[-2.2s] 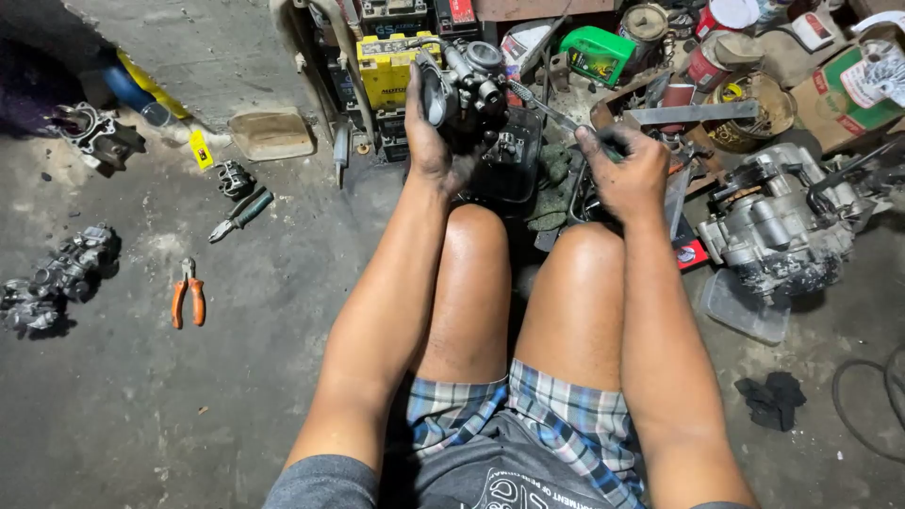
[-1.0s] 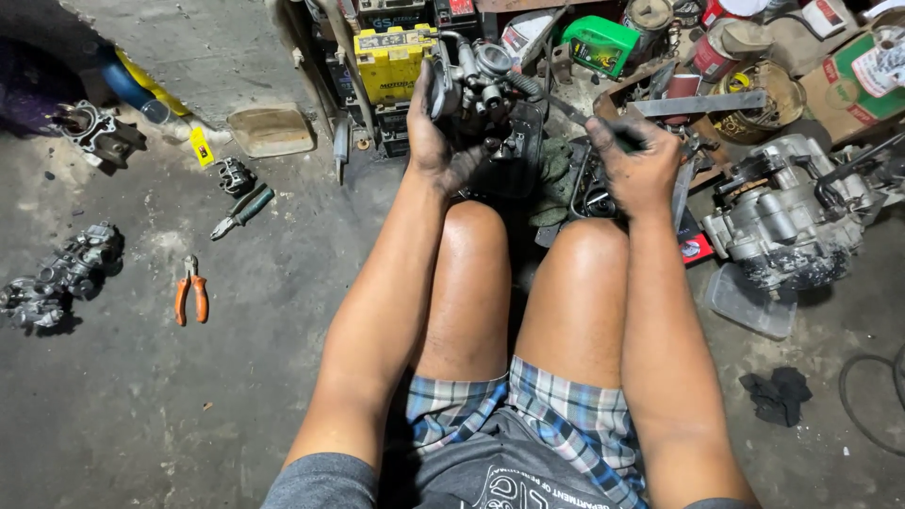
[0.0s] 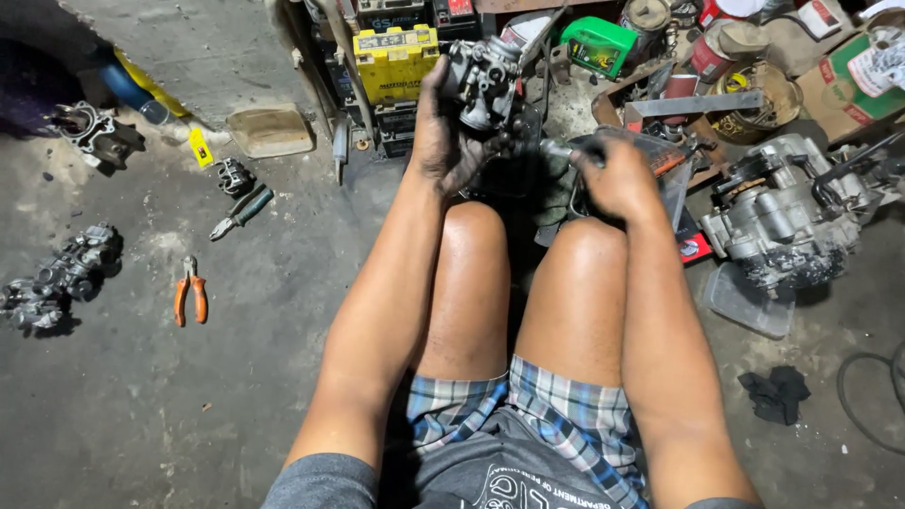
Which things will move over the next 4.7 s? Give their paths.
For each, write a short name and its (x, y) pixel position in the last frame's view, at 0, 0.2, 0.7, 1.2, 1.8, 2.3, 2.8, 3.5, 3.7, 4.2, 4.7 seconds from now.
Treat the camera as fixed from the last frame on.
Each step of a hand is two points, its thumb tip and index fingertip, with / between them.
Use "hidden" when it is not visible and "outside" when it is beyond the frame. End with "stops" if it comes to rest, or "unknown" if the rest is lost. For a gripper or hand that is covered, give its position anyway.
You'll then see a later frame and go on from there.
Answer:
silver metal carburetor: (481, 85) (477, 86) (474, 88) (470, 86) (489, 76) (467, 79) (490, 88) (479, 91) (498, 95) (512, 122) (523, 125)
green-handled toothbrush: (568, 153) (588, 98) (577, 108) (587, 110) (553, 184) (590, 125) (567, 114) (573, 116) (592, 100) (567, 102) (563, 100)
left hand: (441, 61)/(496, 64) (434, 58)/(492, 65) (424, 55)/(490, 63) (416, 61)/(493, 66) (462, 71)/(498, 78) (417, 59)/(493, 79) (454, 60)/(503, 78) (445, 63)/(497, 76) (462, 66)/(514, 78) (492, 83)/(513, 119) (488, 80)/(507, 75)
right hand: (580, 160)/(585, 152) (607, 114)/(616, 127) (593, 123)/(604, 132) (604, 126)/(619, 131) (570, 190)/(577, 181) (596, 128)/(607, 143) (576, 130)/(588, 134) (585, 132)/(597, 136) (595, 131)/(607, 128) (568, 148)/(577, 121) (574, 144)/(575, 129)

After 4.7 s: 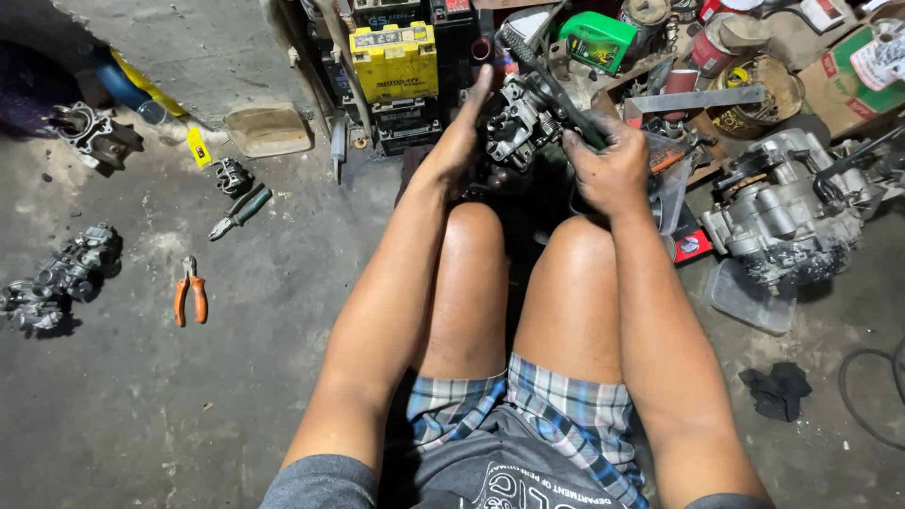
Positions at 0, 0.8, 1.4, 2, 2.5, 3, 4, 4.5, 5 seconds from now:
silver metal carburetor: (520, 120) (525, 100) (477, 70) (477, 73) (477, 77) (482, 77) (492, 83) (482, 75) (484, 69)
green-handled toothbrush: (560, 95) (571, 83) (553, 159) (565, 150) (564, 105) (567, 106) (563, 101) (569, 102) (579, 97)
left hand: (484, 75)/(503, 70) (545, 142)/(508, 85) (503, 99)/(436, 70) (500, 103)/(443, 65) (501, 113)/(443, 59) (508, 113)/(450, 52) (518, 119)/(466, 63) (510, 112)/(455, 55) (513, 110)/(455, 46)
right hand: (572, 139)/(573, 124) (576, 130)/(579, 126) (570, 165)/(584, 152) (574, 158)/(581, 155) (588, 123)/(597, 119) (586, 124)/(592, 122) (577, 121)/(591, 118) (586, 122)/(595, 120) (595, 121)/(604, 117)

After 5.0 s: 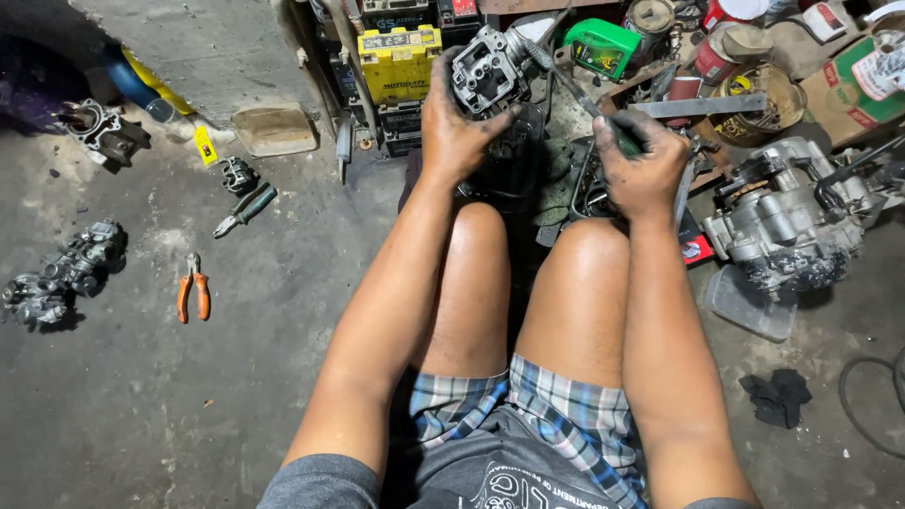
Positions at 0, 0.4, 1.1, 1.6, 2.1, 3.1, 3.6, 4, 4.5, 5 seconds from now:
green-handled toothbrush: (584, 100) (583, 102) (598, 96) (589, 98) (597, 90) (560, 155) (623, 79) (590, 104) (621, 86) (599, 94)
left hand: (518, 113)/(461, 47) (520, 107)/(459, 50) (524, 106)/(459, 59) (518, 105)/(453, 57) (515, 106)/(445, 55) (523, 114)/(449, 48) (516, 118)/(441, 41) stops
right hand: (600, 124)/(609, 120) (603, 129)/(611, 121) (615, 123)/(624, 118) (609, 128)/(618, 121) (614, 121)/(623, 121) (573, 162)/(584, 157) (635, 113)/(638, 115) (603, 126)/(611, 118) (639, 117)/(644, 116) (614, 120)/(624, 110)

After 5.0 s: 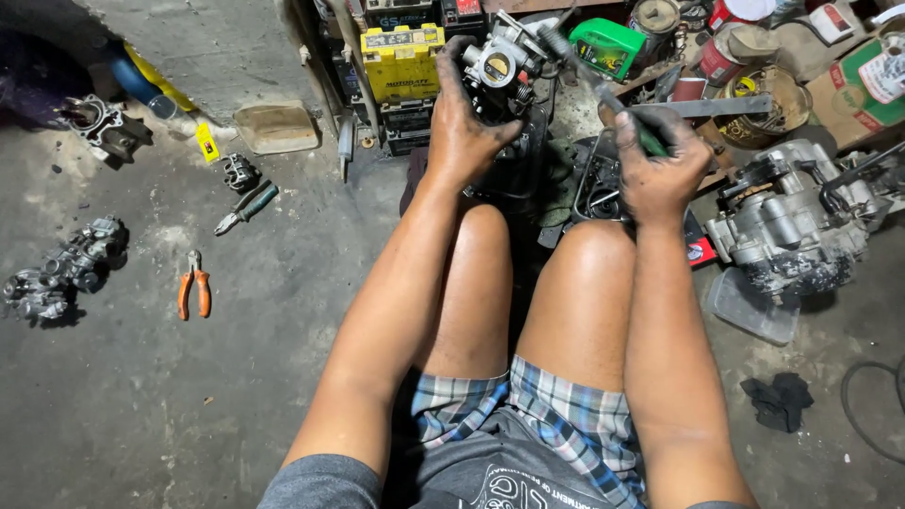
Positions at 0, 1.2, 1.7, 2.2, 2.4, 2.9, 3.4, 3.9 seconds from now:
green-handled toothbrush: (605, 95) (607, 94) (551, 182) (641, 116) (652, 92) (624, 94) (635, 101) (636, 100)
left hand: (514, 125)/(452, 40) (511, 133)/(462, 47) (510, 127)/(451, 51) (511, 121)/(447, 51) (513, 124)/(453, 53) (517, 134)/(469, 52) stops
right hand: (620, 120)/(630, 111) (625, 118)/(635, 114) (573, 188)/(578, 163) (650, 106)/(656, 107) (702, 107)/(702, 104) (660, 106)/(674, 95) (683, 107)/(684, 103) (688, 106)/(686, 102)

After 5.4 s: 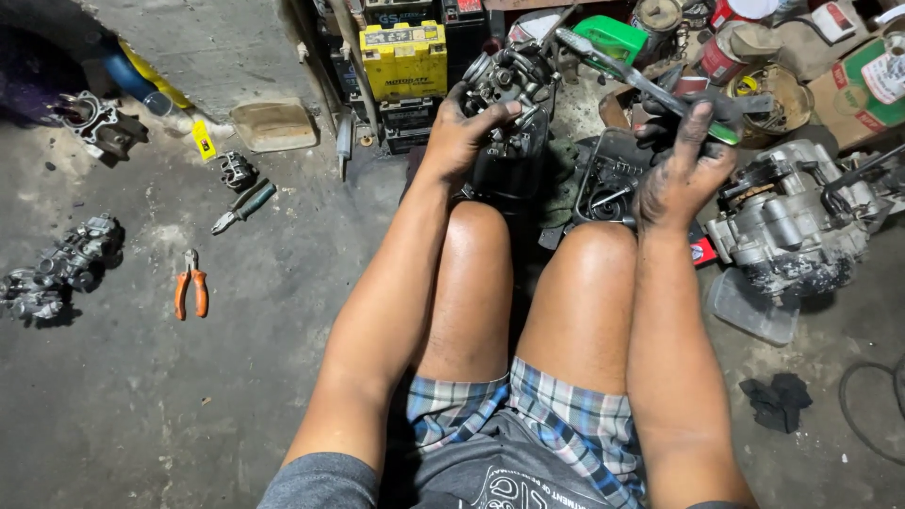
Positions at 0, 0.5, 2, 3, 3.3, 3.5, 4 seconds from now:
green-handled toothbrush: (643, 85) (633, 88) (565, 167) (625, 99) stops
left hand: (507, 110)/(483, 83) (496, 102)/(475, 94) (514, 114)/(483, 72) (526, 126)/(483, 77) stops
right hand: (702, 111)/(704, 98) (686, 112)/(682, 97) (572, 163)/(577, 158) (677, 113)/(674, 107) (680, 118)/(674, 110) (677, 113)/(668, 110) (679, 114)/(676, 110)

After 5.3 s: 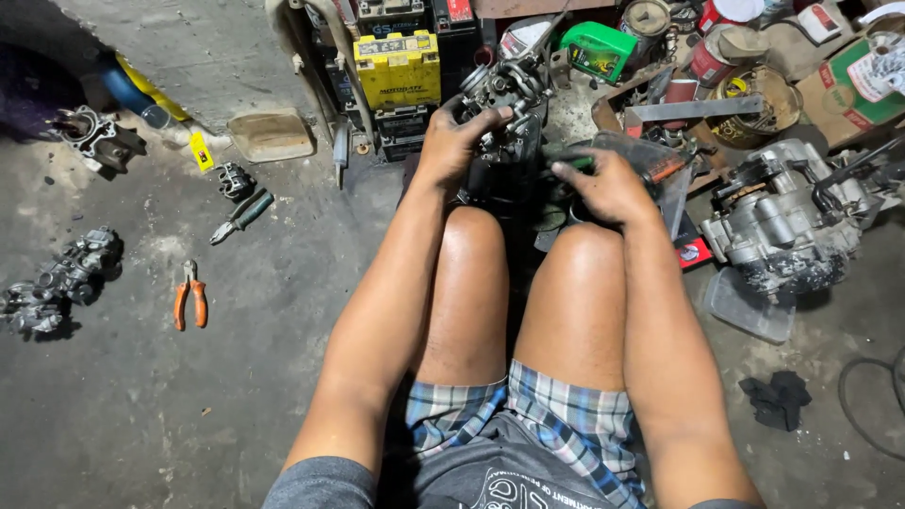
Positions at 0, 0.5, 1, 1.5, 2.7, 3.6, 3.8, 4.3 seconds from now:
silver metal carburetor: (502, 95) (497, 103) (494, 109) (493, 105) (482, 97) (499, 122) stops
green-handled toothbrush: (554, 168) (638, 102) (582, 108) (565, 111) (584, 138) (602, 117) (601, 116) (591, 115)
left hand: (510, 111)/(481, 105) (496, 99)/(494, 112) (507, 102)/(498, 112) (501, 92)/(496, 111) (479, 103)/(471, 89) (494, 110)/(494, 103) (491, 111)/(493, 107) (490, 103)/(484, 96)
right hand: (560, 171)/(561, 163) (711, 110)/(684, 118) (599, 117)/(596, 118) (576, 132)/(580, 122) (588, 133)/(587, 131) (643, 117)/(639, 117) (648, 118)/(643, 117) (639, 121)/(627, 116)

